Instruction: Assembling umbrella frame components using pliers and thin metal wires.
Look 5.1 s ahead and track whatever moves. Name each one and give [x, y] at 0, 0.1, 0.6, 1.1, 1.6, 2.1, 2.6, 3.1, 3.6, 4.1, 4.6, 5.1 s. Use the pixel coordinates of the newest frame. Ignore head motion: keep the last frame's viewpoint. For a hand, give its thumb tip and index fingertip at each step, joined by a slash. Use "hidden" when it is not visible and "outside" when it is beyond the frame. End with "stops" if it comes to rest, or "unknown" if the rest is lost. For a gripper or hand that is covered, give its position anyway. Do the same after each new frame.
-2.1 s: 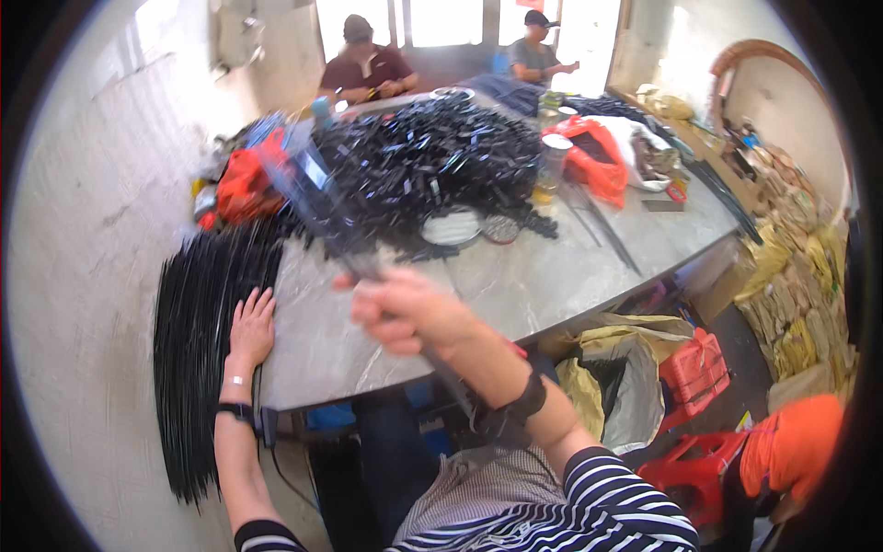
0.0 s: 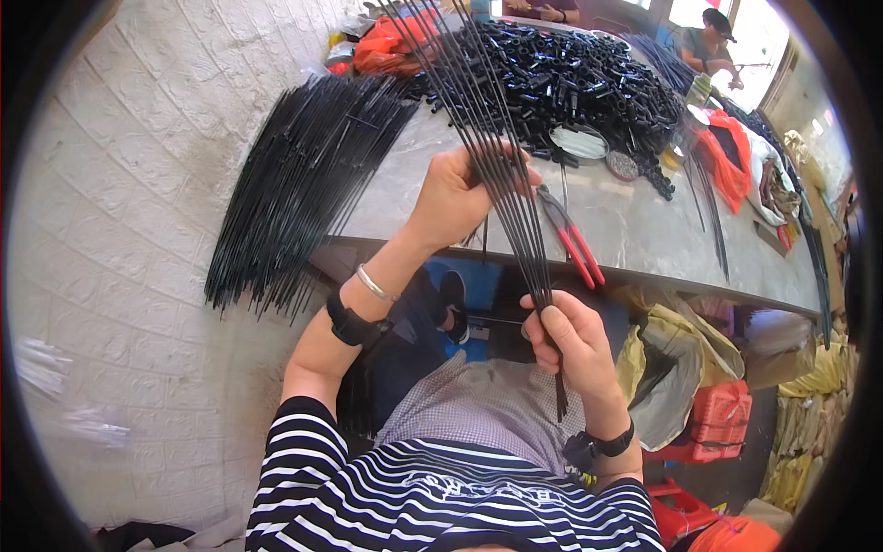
bundle of black umbrella ribs: [508, 200] [515, 199] [521, 193] [524, 190] [489, 257] [491, 266] [493, 265] [494, 264] [495, 266] [479, 264] stops
red-handled pliers: [567, 235] [567, 235] [567, 235] [567, 235] [567, 235] [567, 235] [567, 235] [563, 228] [582, 207] stops
left hand: [516, 175]/[523, 154] [528, 183]/[539, 159] [549, 241]/[562, 230] [521, 165]/[542, 153] [504, 281]/[507, 263] [503, 281]/[512, 277] [504, 281]/[505, 274] [496, 273]/[531, 266] [506, 277]/[535, 269] [479, 277]/[512, 275] stops
right hand: [543, 315]/[525, 295] [544, 316]/[523, 301] [551, 338]/[533, 332] [528, 301]/[517, 302] [493, 302]/[487, 297] [489, 293]/[484, 285] [571, 228]/[569, 225] [560, 238]/[568, 217] [510, 208]/[515, 200] [490, 207]/[498, 196] [581, 145]/[579, 143] [581, 127]/[581, 125]

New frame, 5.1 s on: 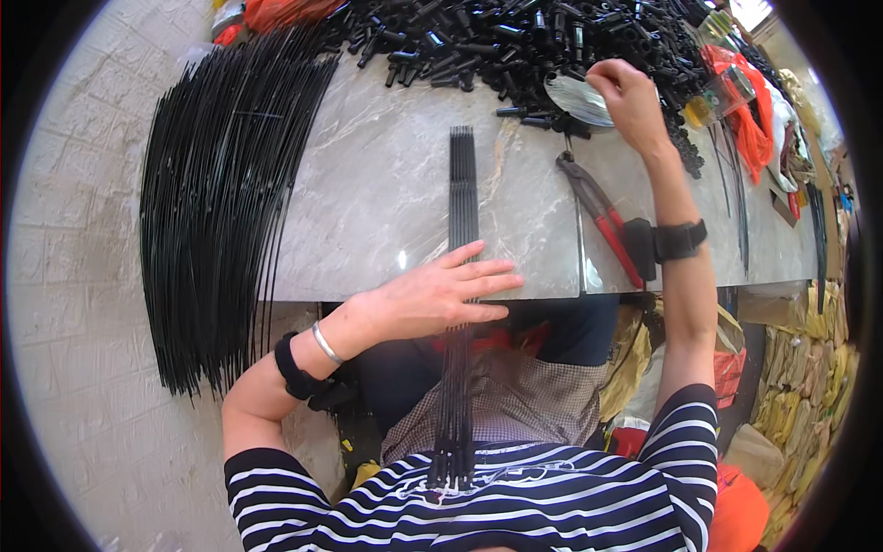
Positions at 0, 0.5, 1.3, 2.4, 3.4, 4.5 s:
thin silver wire: [579, 83] [491, 130] [483, 135] [480, 134] [475, 134] [484, 135]
right hand: [592, 76]/[590, 72] [510, 131]/[504, 127] [506, 136]/[496, 134] [504, 137]/[496, 134] [498, 140]/[490, 133] [514, 138]/[507, 132]

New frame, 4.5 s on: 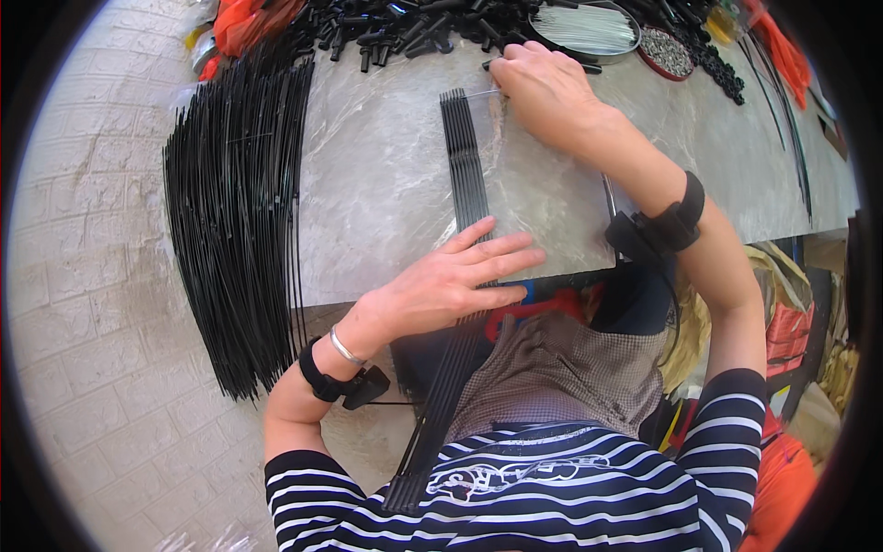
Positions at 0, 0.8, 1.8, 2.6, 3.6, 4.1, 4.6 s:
thin silver wire: [479, 94] [472, 95] [469, 90] [461, 95] [444, 106] stops
thin silver wire: hidden hidden hidden hidden hidden [582, 23] [491, 61]
left hand: [487, 299]/[519, 292] [489, 298]/[507, 300] [488, 300]/[508, 298] [481, 301]/[505, 297] [471, 304]/[492, 305] stops
right hand: [516, 89]/[508, 84] [496, 95]/[493, 91] [504, 89]/[500, 80] [483, 88]/[470, 82] [596, 30]/[599, 28] [596, 20]/[597, 18] [513, 55]/[501, 52]

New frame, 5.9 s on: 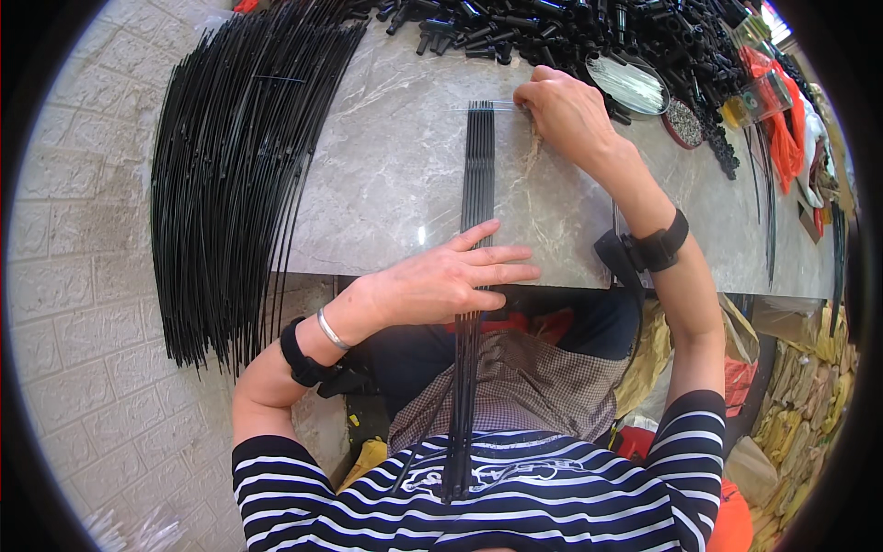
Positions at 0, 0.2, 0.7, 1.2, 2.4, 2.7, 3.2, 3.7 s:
thin silver wire: [506, 102] [499, 102] [491, 100] [482, 101] hidden hidden hidden hidden
left hand: [472, 300]/[491, 303] [472, 301]/[491, 303] [472, 302]/[491, 305] [472, 304]/[491, 304] [489, 286]/[529, 270] [493, 280]/[508, 266] [498, 281]/[511, 260] [498, 276]/[532, 254]
right hand: [538, 105]/[529, 102] [529, 104]/[523, 102] [522, 101]/[517, 99] [505, 97]/[490, 86] [475, 320]/[461, 280] [492, 324]/[483, 297] [500, 352]/[486, 330] [478, 365]/[470, 340]

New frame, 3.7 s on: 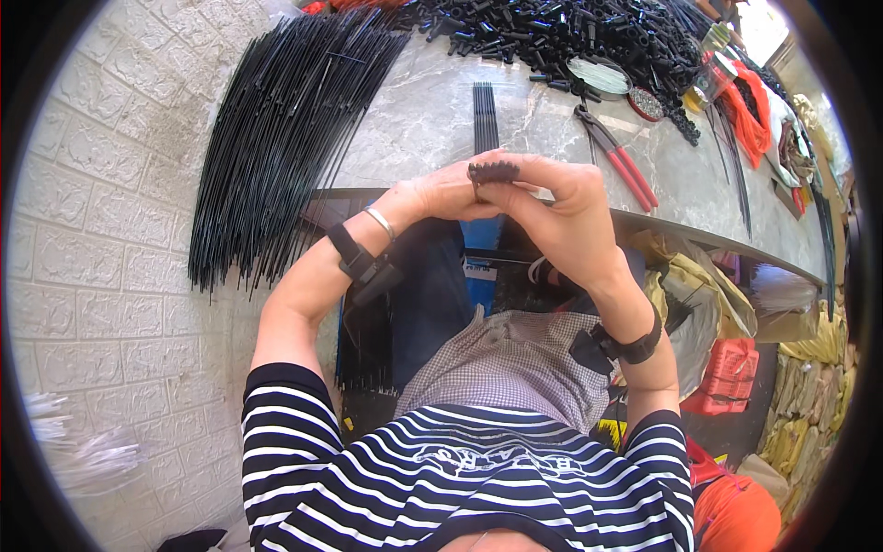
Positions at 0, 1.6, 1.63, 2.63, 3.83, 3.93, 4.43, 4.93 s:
bundle of black umbrella ribs: [488, 186] [492, 189] [492, 189] [493, 188] [502, 161] [502, 163] [499, 182] [499, 190]
thin silver wire: hidden hidden hidden hidden hidden [593, 75] [575, 148] [566, 149]
left hand: [504, 208]/[530, 185] [505, 210]/[523, 202] [505, 211]/[523, 203] [507, 215]/[515, 178] [512, 191]/[534, 177] [514, 186]/[534, 174] [521, 163]/[543, 160] [524, 166]/[546, 159]
right hand: [493, 190]/[487, 167] [499, 176]/[482, 156] [498, 175]/[482, 155] [510, 162]/[499, 139] [599, 77]/[599, 74] [602, 72]/[601, 69] [604, 159]/[602, 142] [602, 161]/[593, 142]

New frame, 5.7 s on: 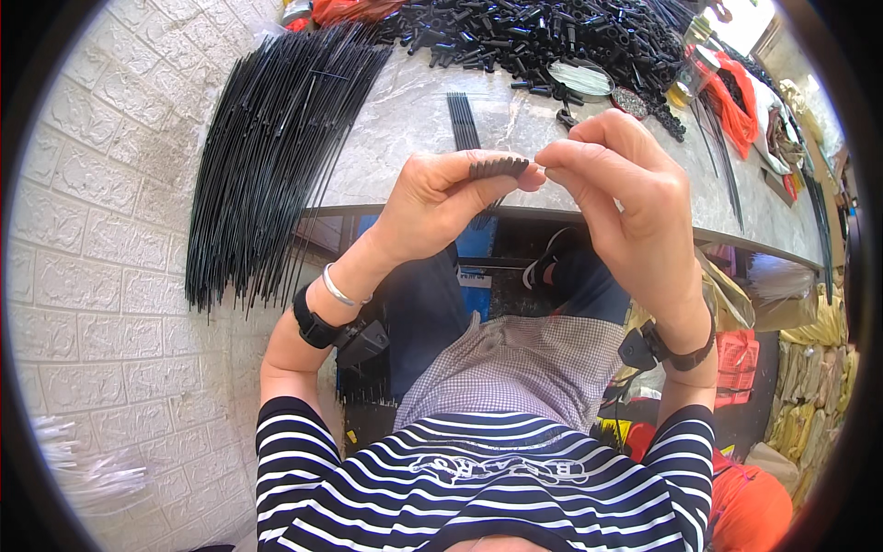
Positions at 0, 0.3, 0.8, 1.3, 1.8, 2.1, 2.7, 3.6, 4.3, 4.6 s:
bundle of black umbrella ribs: [480, 204] [480, 204] [480, 202] [482, 202] [484, 198] [484, 197] [494, 220] [600, 263] [577, 310] [500, 277]
thin silver wire: [538, 166] [535, 163] [525, 152] [538, 157] [455, 173] [459, 181] hidden hidden hidden hidden
left hand: [506, 184]/[527, 174] [509, 185]/[530, 173] [503, 181]/[527, 163] [501, 188]/[521, 169] [507, 194]/[524, 178] [512, 225]/[518, 188] [501, 229]/[518, 210] [507, 255]/[502, 224] [460, 221]/[486, 211] [262, 237]/[269, 260]
right hand: [566, 170]/[558, 157] [562, 171]/[554, 154] [553, 152]/[540, 138] [547, 169]/[528, 152] [502, 183]/[480, 162] [510, 183]/[486, 164] [556, 171]/[545, 101] [533, 252]/[527, 209] [566, 352]/[559, 319] [442, 333]/[423, 261]

